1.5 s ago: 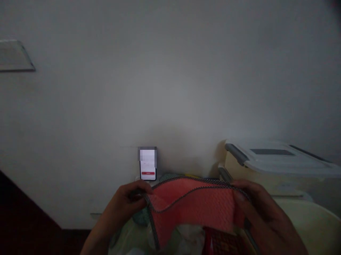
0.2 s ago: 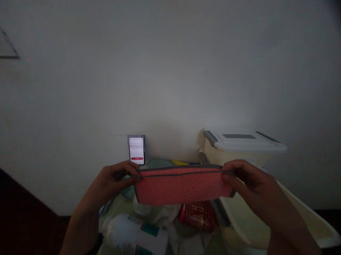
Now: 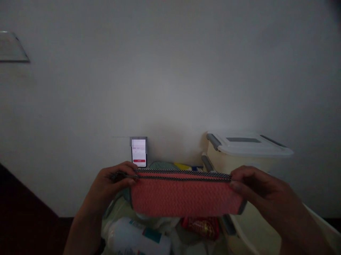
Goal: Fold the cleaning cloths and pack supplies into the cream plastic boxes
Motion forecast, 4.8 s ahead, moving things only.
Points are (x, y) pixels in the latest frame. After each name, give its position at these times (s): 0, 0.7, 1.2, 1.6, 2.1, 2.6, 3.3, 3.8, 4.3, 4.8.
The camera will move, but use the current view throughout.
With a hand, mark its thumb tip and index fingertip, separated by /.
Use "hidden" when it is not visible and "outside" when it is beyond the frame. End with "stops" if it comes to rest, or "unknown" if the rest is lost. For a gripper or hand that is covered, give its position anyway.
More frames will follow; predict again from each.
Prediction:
pink cloth with checkered trim: (186, 194) (164, 191) (179, 224) (191, 217) (194, 219) (187, 218) (196, 219) (187, 216) stops
left hand: (136, 179)/(132, 178) (140, 169)/(137, 164) (178, 204)/(181, 196) (167, 201)/(170, 190) (162, 198)/(164, 192) (153, 194)/(155, 193) (161, 199)/(161, 200) (154, 193)/(154, 192) (157, 189)/(161, 194) (167, 198)/(171, 180)
right hand: (229, 180)/(231, 183) (215, 195)/(209, 187) (182, 210)/(180, 204) (203, 195)/(195, 178) (206, 193)/(203, 187) (208, 194)/(213, 194) (207, 189)/(210, 190) (205, 190)/(199, 184) (207, 192)/(202, 183) (201, 195)/(196, 191)

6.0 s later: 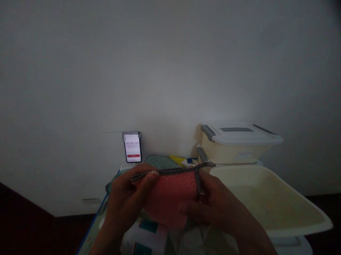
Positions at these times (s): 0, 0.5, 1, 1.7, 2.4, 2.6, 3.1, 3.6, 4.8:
pink cloth with checkered trim: (169, 197) (179, 201) (181, 184) (176, 178) (174, 219) (183, 199) (182, 194) (181, 198) (173, 200)
left hand: (154, 171)/(157, 179) (157, 168)/(163, 159) unknown
right hand: (180, 205)/(176, 177) (191, 167)/(185, 162) (198, 161)/(194, 147) (193, 172)/(189, 158) (180, 196)/(174, 181) (194, 179)/(190, 173) (205, 188)/(197, 182) (203, 187)/(205, 189) (201, 184)/(207, 184)

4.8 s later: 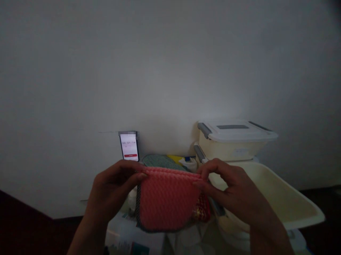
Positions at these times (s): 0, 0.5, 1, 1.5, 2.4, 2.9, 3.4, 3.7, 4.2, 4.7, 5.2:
pink cloth with checkered trim: (168, 199) (176, 218) (162, 188) (166, 179) (170, 194) (161, 186) (157, 184) (161, 171) (165, 182) (199, 164) (230, 190)
left hand: (145, 176)/(144, 173) (165, 213)/(168, 189) (152, 170)/(154, 170) (156, 178)/(156, 162) (137, 183)/(143, 170) (126, 188)/(143, 176) (134, 180)/(124, 189) (145, 192)/(136, 155) (162, 190)/(161, 184) (174, 190)/(170, 192) (221, 193)/(213, 188)
right hand: (196, 183)/(203, 182) (171, 192)/(177, 181) (180, 192)/(179, 160) (184, 173)/(182, 152) (195, 177)/(192, 179) (186, 174)/(179, 167) (185, 179)/(182, 183) (181, 172)/(181, 155) (182, 175)/(177, 157) (208, 154)/(204, 148) (227, 175)/(221, 166)

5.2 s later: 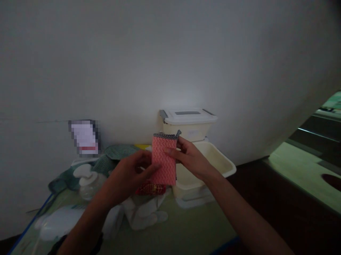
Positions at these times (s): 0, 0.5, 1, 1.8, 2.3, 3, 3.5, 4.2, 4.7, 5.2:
pink cloth with checkered trim: (165, 159) (184, 159) (185, 154) (181, 175) stops
light green cloth with gray trim: (121, 152) (121, 152) (121, 152) (121, 152) (121, 152) (121, 152) (121, 152) (129, 154) (138, 135) (155, 116)
left hand: (160, 164)/(159, 163) (179, 167)/(166, 155) (179, 170)/(173, 166) (169, 178)/(174, 159) (169, 180)/(174, 160) (130, 172)/(132, 158) (94, 179)/(100, 162) (100, 177)/(108, 166) stops
right hand: (166, 149)/(164, 142) (187, 148)/(184, 144) (187, 144)/(185, 137) (178, 169)/(185, 172) (180, 183)/(188, 184) (162, 162)/(167, 166) (118, 189)/(125, 182) (128, 172)/(131, 167) (136, 138)/(141, 126) (142, 136)/(154, 110)

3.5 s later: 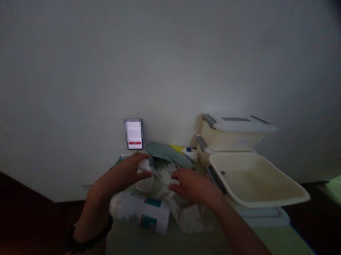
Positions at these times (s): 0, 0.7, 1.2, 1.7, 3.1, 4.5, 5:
light green cloth with gray trim: (168, 154) (164, 150) (183, 133) (216, 120) (174, 141) stops
white glove: (165, 180) (165, 180) (165, 180) (165, 180) (163, 152) (171, 156) (181, 165)
left hand: (151, 172)/(152, 157) (153, 171)/(156, 162) (153, 171)/(155, 161) (154, 172)/(153, 162) (155, 171)/(156, 161) (166, 159)/(166, 161) (167, 156)/(168, 153)
right hand: (170, 185)/(172, 180) (170, 170)/(171, 166) (194, 141)/(198, 129) (213, 141)/(231, 116) (174, 156)/(173, 146) (183, 150)/(180, 153) (185, 153)/(181, 158)

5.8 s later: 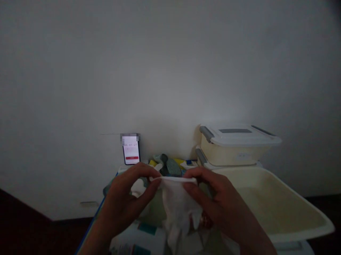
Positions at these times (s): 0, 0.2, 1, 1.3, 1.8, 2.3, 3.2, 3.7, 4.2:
white glove: (179, 207) (181, 205) (161, 204) (171, 214) (181, 219) (175, 206) (190, 178) (175, 189) (184, 167)
left hand: (156, 182)/(159, 180) (157, 183)/(164, 182) (159, 178)/(155, 170) (165, 186)/(167, 175) (175, 207)/(175, 204) (161, 173)/(162, 185) (164, 179)/(163, 179) (161, 176)/(164, 171) (157, 172)/(154, 171)
right hand: (185, 185)/(181, 181) (190, 178)/(185, 174) (174, 219)/(182, 217) (186, 182)/(190, 194) (187, 188)/(192, 198) (191, 192)/(195, 202) (230, 157)/(222, 164) (201, 174)/(205, 189) (223, 168)/(225, 181)

